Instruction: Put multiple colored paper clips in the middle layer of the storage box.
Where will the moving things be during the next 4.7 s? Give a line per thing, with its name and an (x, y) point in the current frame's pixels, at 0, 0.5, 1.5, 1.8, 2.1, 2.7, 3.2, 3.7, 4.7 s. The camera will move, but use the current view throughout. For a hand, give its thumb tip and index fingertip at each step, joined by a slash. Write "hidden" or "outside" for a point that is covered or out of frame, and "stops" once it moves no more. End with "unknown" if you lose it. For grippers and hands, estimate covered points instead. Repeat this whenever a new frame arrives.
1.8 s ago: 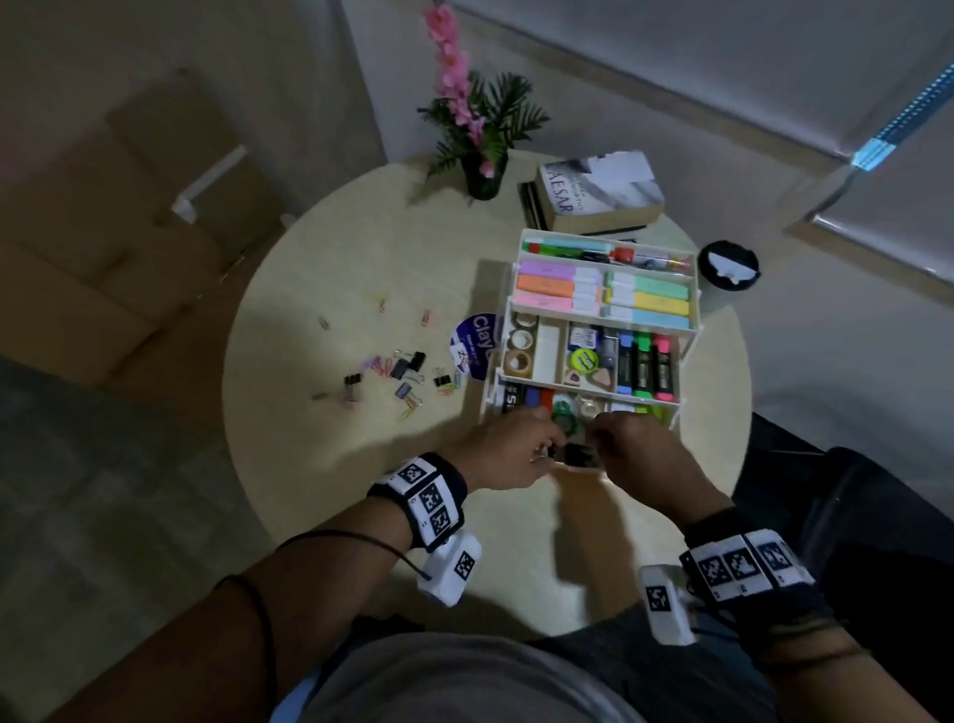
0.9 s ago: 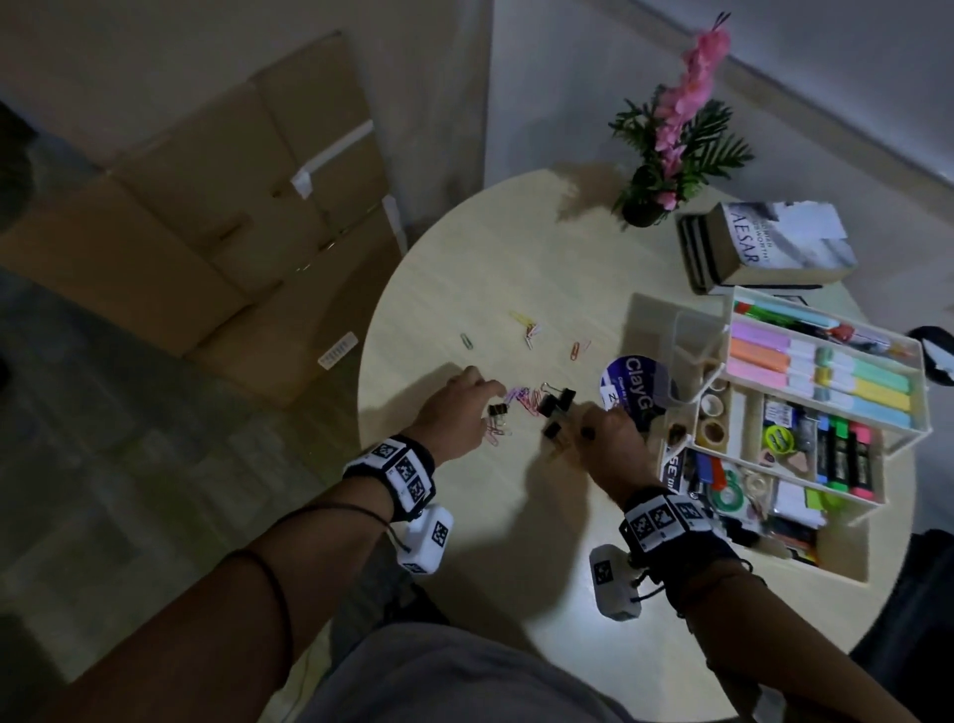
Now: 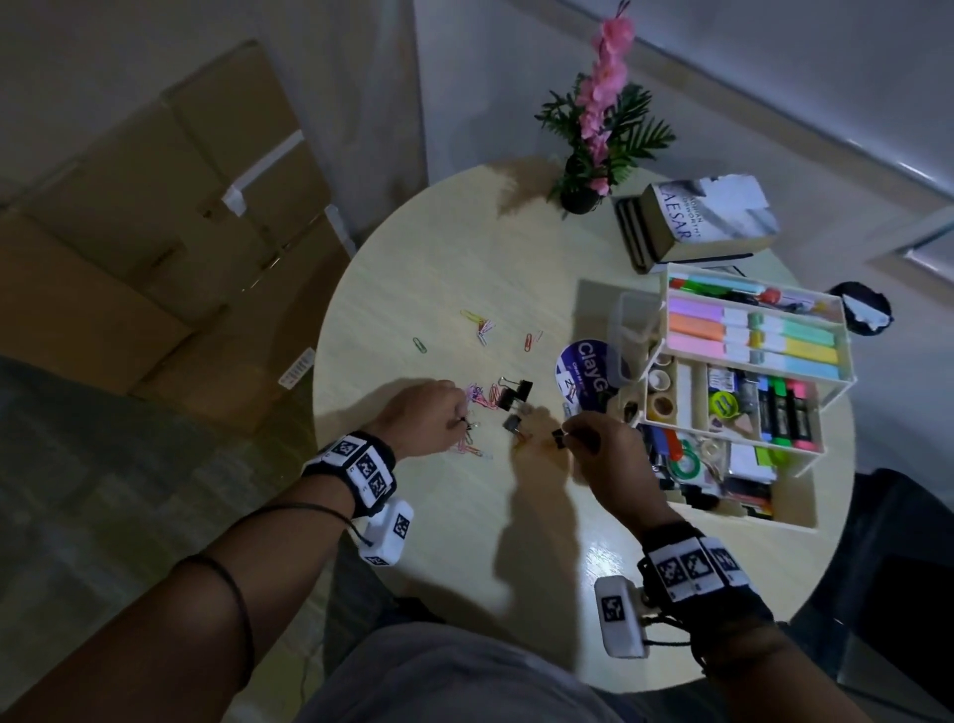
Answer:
black binder clip: (464, 422) (547, 435) (742, 510) hidden hidden hidden hidden hidden hidden
black binder clip: (560, 438) (727, 489) (726, 501) hidden hidden hidden hidden hidden hidden
black binder clip: (523, 389) (523, 389) (523, 389) (523, 389) (523, 389) (526, 401) (549, 401) (556, 427) (733, 496)
black binder clip: (507, 398) (507, 398) (507, 398) (507, 398) (507, 398) (509, 400) (509, 407) (510, 413) (699, 487)
left hand: (462, 422)/(458, 424) (525, 438)/(526, 430) (710, 498)/(716, 490) (611, 471)/(618, 471) (488, 458)/(493, 452) (470, 415)/(490, 412) (487, 412)/(502, 416) (513, 416)/(508, 404) (709, 495)/(699, 490)
right hand: (571, 438)/(564, 437) (742, 498)/(734, 491) (747, 505)/(732, 497) (679, 480)/(666, 476) (560, 440)/(550, 430) (528, 405)/(527, 398) (536, 413)/(541, 398) (534, 427)/(537, 416) (755, 514)/(747, 499)

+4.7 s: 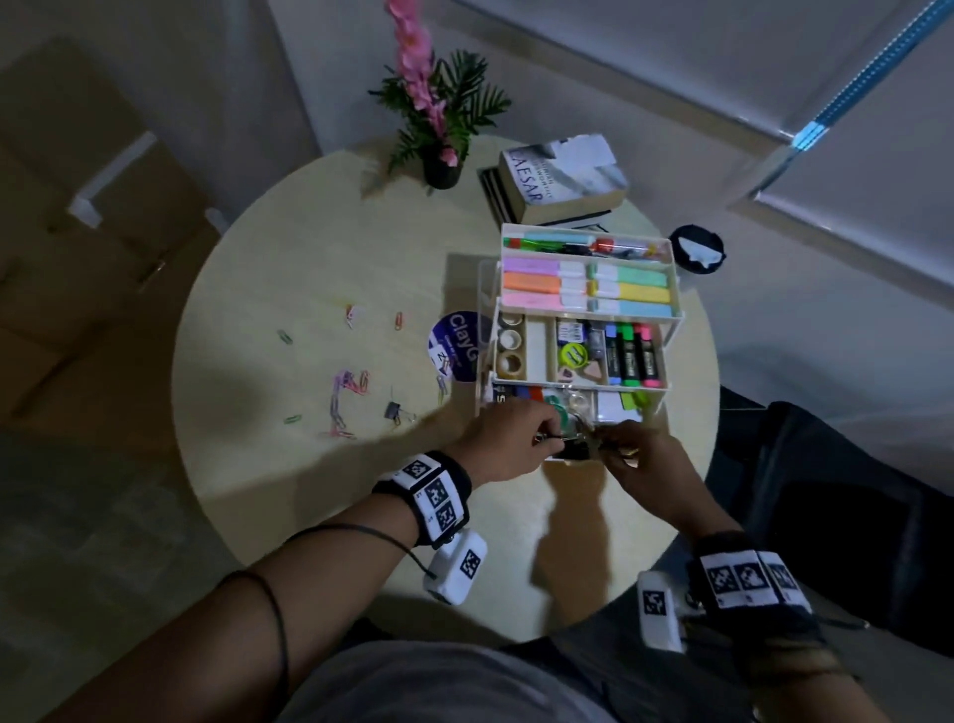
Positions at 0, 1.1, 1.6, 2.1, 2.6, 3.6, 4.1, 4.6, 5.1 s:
bunch of colored paper clips: (346, 397) (346, 397) (346, 397) (346, 397) (346, 397) (346, 397) (346, 397) (369, 410) (335, 416)
black binder clip: (392, 411) (392, 409) (402, 411) (415, 401) (471, 419) (551, 442) hidden hidden hidden
left hand: (560, 442)/(552, 440) (377, 436)/(388, 424) (303, 441)/(304, 400) (324, 354)/(308, 294) (362, 363)/(364, 312) (453, 431)/(470, 404) (326, 376)/(292, 322) (360, 450)/(357, 381) (329, 412)/(312, 348)
right hand: (608, 455)/(601, 441) (471, 429)/(463, 431) (385, 415)/(385, 409) (386, 407)/(390, 389) (442, 421)/(443, 409) (560, 451)/(555, 452) (395, 404)/(408, 362) (406, 375)/(446, 353) (358, 382)/(383, 343)

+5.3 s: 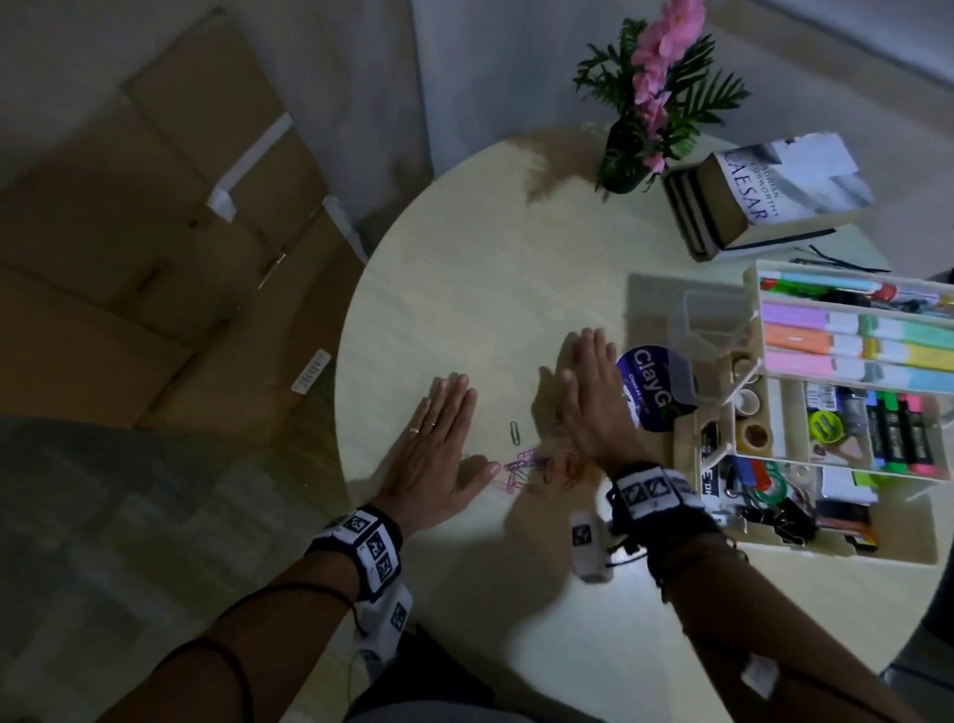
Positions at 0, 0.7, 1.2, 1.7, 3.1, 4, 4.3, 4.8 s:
bunch of colored paper clips: (526, 468) (563, 474) (549, 490) (542, 497) (649, 451) (810, 410) (811, 408) (792, 419)
left hand: (496, 465)/(468, 389) (577, 490)/(560, 418) (502, 487)/(487, 418) (547, 524)/(531, 442) (627, 455)/(637, 451) (809, 417)/(814, 420) (813, 412)/(812, 385) (779, 415)/(795, 387)
right hand: (565, 376)/(588, 338) (599, 491)/(605, 446) (575, 391)/(574, 355) (576, 505)/(575, 450) (668, 468)/(663, 463) (831, 424)/(825, 412) (830, 422)/(819, 413) (835, 435)/(828, 415)

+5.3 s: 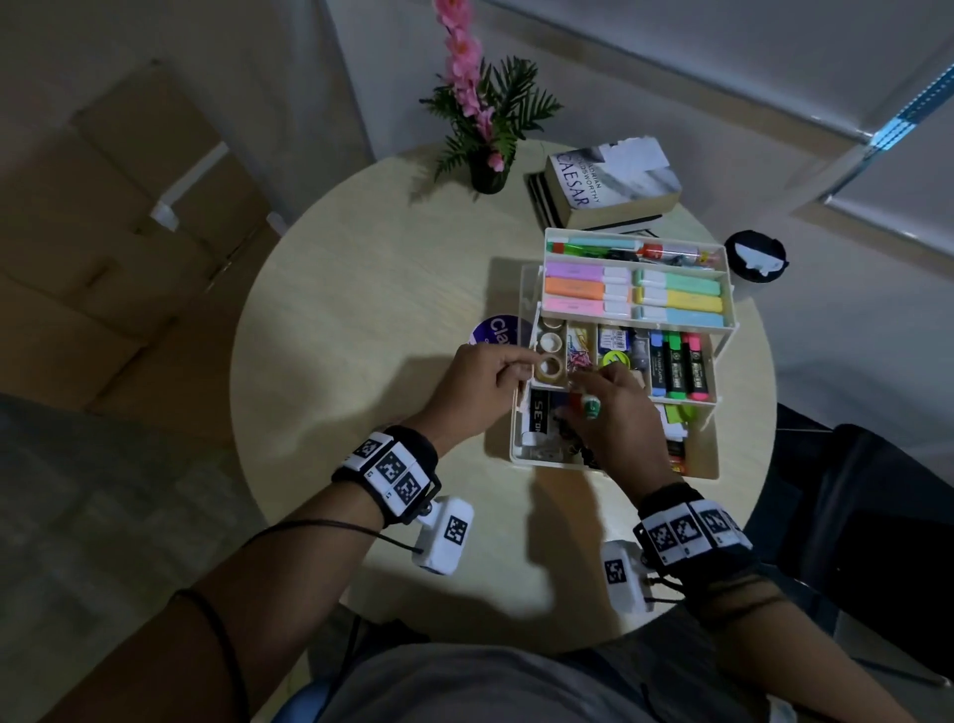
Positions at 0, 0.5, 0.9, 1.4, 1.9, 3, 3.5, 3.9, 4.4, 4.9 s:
left hand: (516, 366)/(538, 355) (460, 408)/(476, 399) (387, 457)/(387, 419) (385, 445)/(383, 411) (406, 422)/(416, 425) (419, 424)/(420, 421) (497, 398)/(498, 399) (525, 390)/(528, 384) (587, 367)/(583, 382) (505, 378)/(505, 382)
right hand: (566, 414)/(572, 383) (589, 382)/(585, 376) (537, 401)/(525, 399) (439, 449)/(459, 430) (428, 438)/(421, 433) (451, 444)/(447, 440) (569, 364)/(570, 370) (581, 368)/(575, 374) (632, 428)/(623, 429) (590, 444)/(582, 445)

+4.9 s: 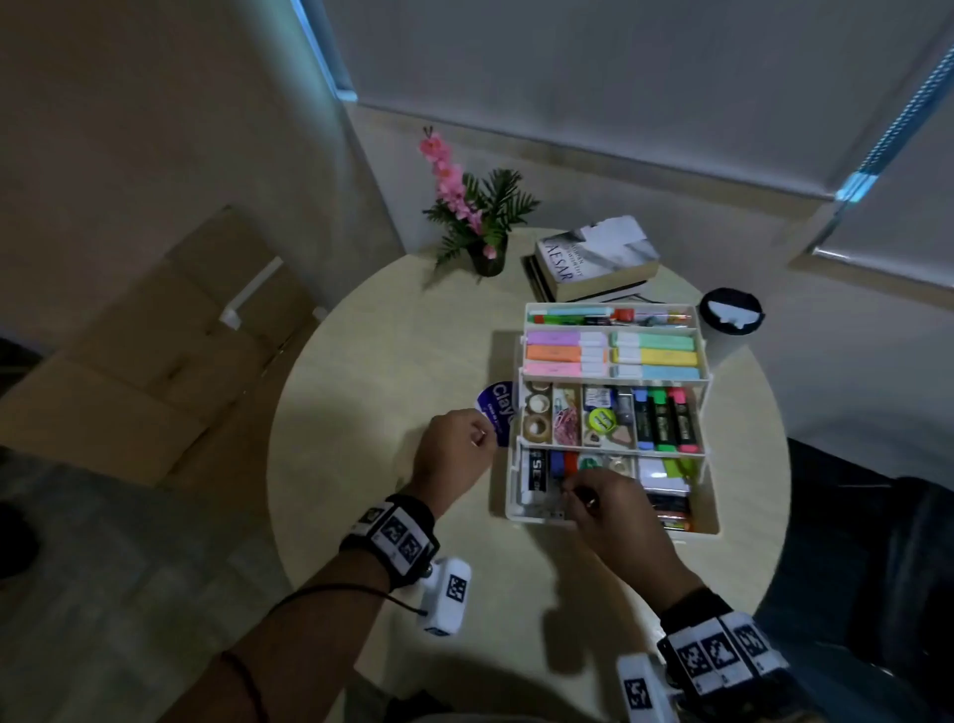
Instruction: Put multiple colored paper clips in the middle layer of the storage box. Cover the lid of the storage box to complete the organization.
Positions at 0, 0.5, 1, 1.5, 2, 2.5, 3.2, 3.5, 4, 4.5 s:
clear plastic tiered storage box: (613, 417) (613, 417) (613, 417) (613, 417) (613, 417) (613, 417) (619, 420) (619, 421) (617, 426) (616, 447)
left hand: (493, 438)/(494, 442) (401, 504)/(401, 485) (394, 489)/(399, 489) (393, 491)/(402, 481) (483, 429)/(487, 429) (568, 423)/(571, 418) (507, 350)/(503, 344) (519, 348)/(519, 350) (515, 341)/(510, 334) (504, 398)/(493, 390)
right hand: (574, 498)/(565, 499) (437, 523)/(427, 479) (437, 491)/(435, 489) (432, 504)/(434, 497) (563, 434)/(567, 432) (590, 442)/(584, 440) (687, 369)/(693, 350) (706, 370)/(703, 360) (718, 397)/(717, 392) (706, 476)/(713, 467)

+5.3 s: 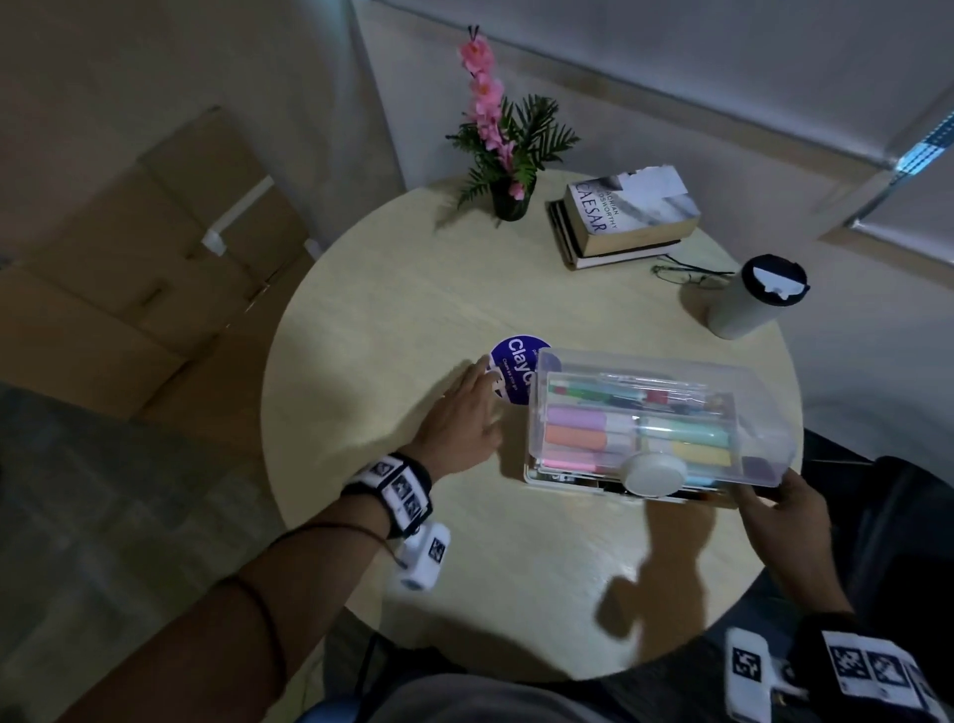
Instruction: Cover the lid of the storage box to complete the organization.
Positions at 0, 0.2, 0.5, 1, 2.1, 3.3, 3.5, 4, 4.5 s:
clear plastic tiered storage box: (650, 425) (657, 427) (659, 431) (656, 429) (598, 348) (597, 349) (594, 346) (599, 286) (591, 289)
left hand: (499, 426)/(497, 379) (511, 412)/(499, 362) (503, 465)/(508, 408) (563, 385)/(563, 377) (537, 338)/(523, 330) (533, 336)/(520, 325) (530, 337)/(520, 325) (533, 267)/(538, 261) (502, 260)/(519, 284)
right hand: (731, 479)/(736, 469) (727, 477)/(739, 470) (724, 476)/(737, 469) (804, 433)/(744, 435) (696, 377)/(680, 378) (674, 412)/(693, 411) (704, 354)/(686, 361) (683, 302)/(677, 306) (681, 299)/(703, 317)

